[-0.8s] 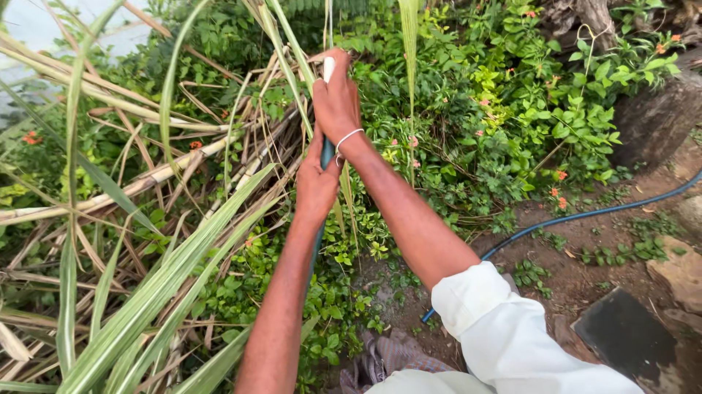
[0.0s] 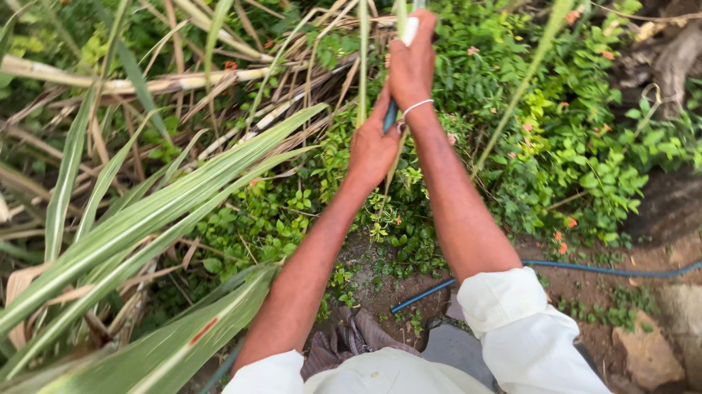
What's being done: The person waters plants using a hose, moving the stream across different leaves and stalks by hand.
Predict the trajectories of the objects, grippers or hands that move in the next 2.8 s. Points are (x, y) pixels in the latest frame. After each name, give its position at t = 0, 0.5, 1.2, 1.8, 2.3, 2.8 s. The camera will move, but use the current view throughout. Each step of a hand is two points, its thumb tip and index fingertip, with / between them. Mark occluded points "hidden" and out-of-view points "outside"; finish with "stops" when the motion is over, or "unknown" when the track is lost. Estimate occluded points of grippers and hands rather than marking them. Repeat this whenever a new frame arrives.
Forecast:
teal garden hose with white nozzle: (389, 116) (345, 113) (319, 131) (357, 166) (339, 164) (348, 166)
left hand: (401, 124)/(385, 79) (356, 128)/(330, 82) (329, 146)/(299, 105) (343, 220)/(331, 195) unknown
right hand: (398, 42)/(414, 16) (341, 35)/(350, 2) (336, 22)/(305, 71) (380, 71)/(368, 102) (349, 75)/(342, 104) (364, 80)/(353, 110)

